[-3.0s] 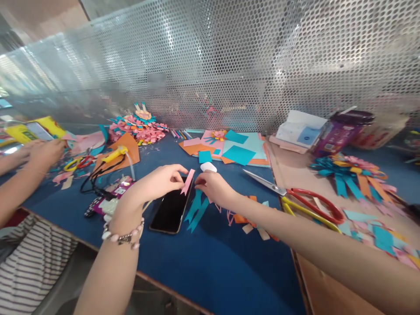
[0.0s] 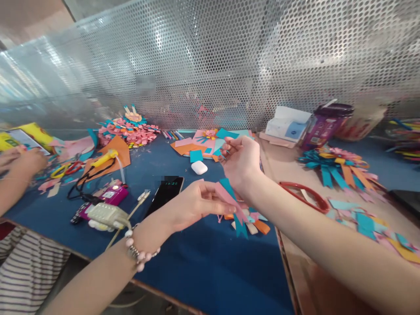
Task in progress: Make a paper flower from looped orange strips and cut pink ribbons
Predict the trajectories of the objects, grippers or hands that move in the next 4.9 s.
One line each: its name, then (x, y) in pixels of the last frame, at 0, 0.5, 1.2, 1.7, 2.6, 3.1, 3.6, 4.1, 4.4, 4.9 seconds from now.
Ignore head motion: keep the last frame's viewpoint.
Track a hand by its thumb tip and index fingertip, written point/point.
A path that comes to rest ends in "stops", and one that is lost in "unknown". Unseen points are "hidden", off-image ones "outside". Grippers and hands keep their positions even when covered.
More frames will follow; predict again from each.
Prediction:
pink notched paper ribbon: (230, 202) (233, 204) (255, 241) (251, 215) (250, 208) (250, 212) (253, 221) (254, 218) (254, 217) (253, 214)
teal notched paper ribbon: (233, 203) (241, 215) (263, 259) (248, 225) (245, 207) (185, 184) (182, 190) (186, 188) stops
teal notched paper ribbon: (183, 205) (183, 205) (183, 205) (183, 205) (183, 205) (183, 205) (183, 205) (211, 207) (247, 222) (252, 219)
left hand: (237, 210)/(235, 208) (240, 215)/(245, 208) (264, 254)/(262, 244) (256, 221)/(246, 217) (249, 213)/(243, 208) (186, 184)/(186, 185) (189, 203)/(190, 190) (213, 189)/(207, 186) (249, 197)/(241, 193) (252, 200)/(247, 197)
right hand: (232, 141)/(231, 138) (238, 146)/(228, 149) (294, 223)/(278, 217) (276, 213)/(279, 225) (252, 205)/(251, 211) (252, 210)/(249, 215) (255, 217)/(252, 224) (260, 215)/(255, 225) (256, 213)/(256, 222) (253, 211)/(257, 222)

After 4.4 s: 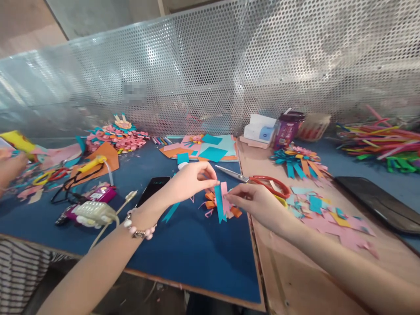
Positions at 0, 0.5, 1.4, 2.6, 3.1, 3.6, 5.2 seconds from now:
pink notched paper ribbon: (225, 199) (224, 197) (226, 198) (225, 177) (215, 172) (215, 169) (212, 165)
teal notched paper ribbon: (219, 203) (224, 201) (226, 211) hidden hidden hidden hidden
large scissors with red and yellow handles: (251, 180) (251, 180) (251, 180) (251, 182) (250, 177) (251, 171) (276, 169)
left hand: (221, 183)/(215, 181) (223, 185)/(219, 184) (226, 188)/(222, 181) (228, 184)/(225, 176) (216, 174)/(216, 175) (214, 170)/(213, 168) (214, 170)/(211, 170)
right hand: (226, 194)/(228, 204) (225, 195)/(230, 204) (225, 194)/(227, 201) (259, 179)/(262, 181) (257, 184)/(263, 183) (265, 183)/(252, 181) (273, 173)/(274, 177)

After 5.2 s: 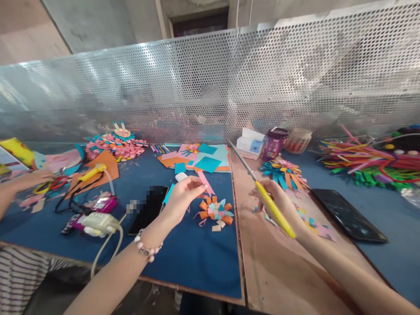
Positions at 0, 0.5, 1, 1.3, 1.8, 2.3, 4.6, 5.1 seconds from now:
large scissors with red and yellow handles: (259, 186) (255, 188) (251, 191) (249, 198) (249, 202) (250, 208) hidden hidden

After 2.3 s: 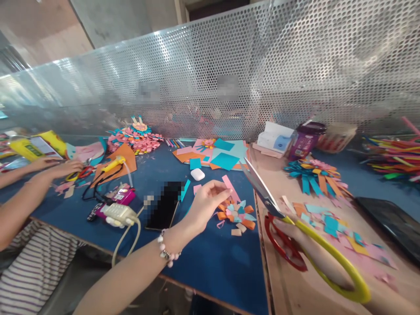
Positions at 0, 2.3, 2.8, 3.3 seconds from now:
pink notched paper ribbon: (230, 188) (224, 180) stops
left hand: (232, 190)/(228, 191) (223, 182)/(221, 183) (223, 182)/(220, 183) (225, 186)/(219, 180)

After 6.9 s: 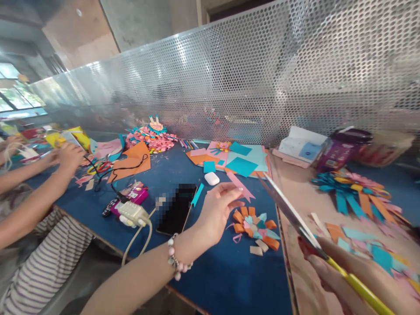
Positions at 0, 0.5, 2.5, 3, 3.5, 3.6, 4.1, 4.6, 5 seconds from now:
pink notched paper ribbon: (240, 186) (246, 191) stops
left hand: (242, 190)/(236, 188) (248, 196)/(242, 194) (251, 200)/(242, 198) (251, 201)/(242, 198) (252, 201)/(244, 198) stops

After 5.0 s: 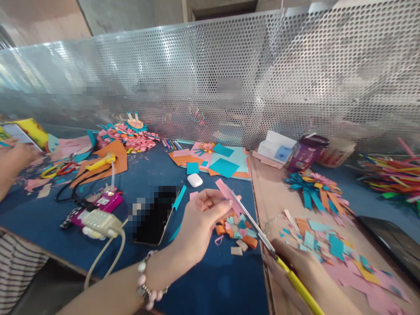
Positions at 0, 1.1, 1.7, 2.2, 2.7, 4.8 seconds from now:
left hand: (232, 201)/(227, 199) (228, 198)/(230, 204) (231, 201)/(230, 209) (231, 202)/(230, 211) (230, 200)/(232, 207) unknown
right hand: (261, 251)/(276, 272) (265, 252)/(262, 239) (266, 254)/(262, 240) (265, 254)/(261, 240) (266, 259)/(260, 243) (257, 251)/(259, 257)

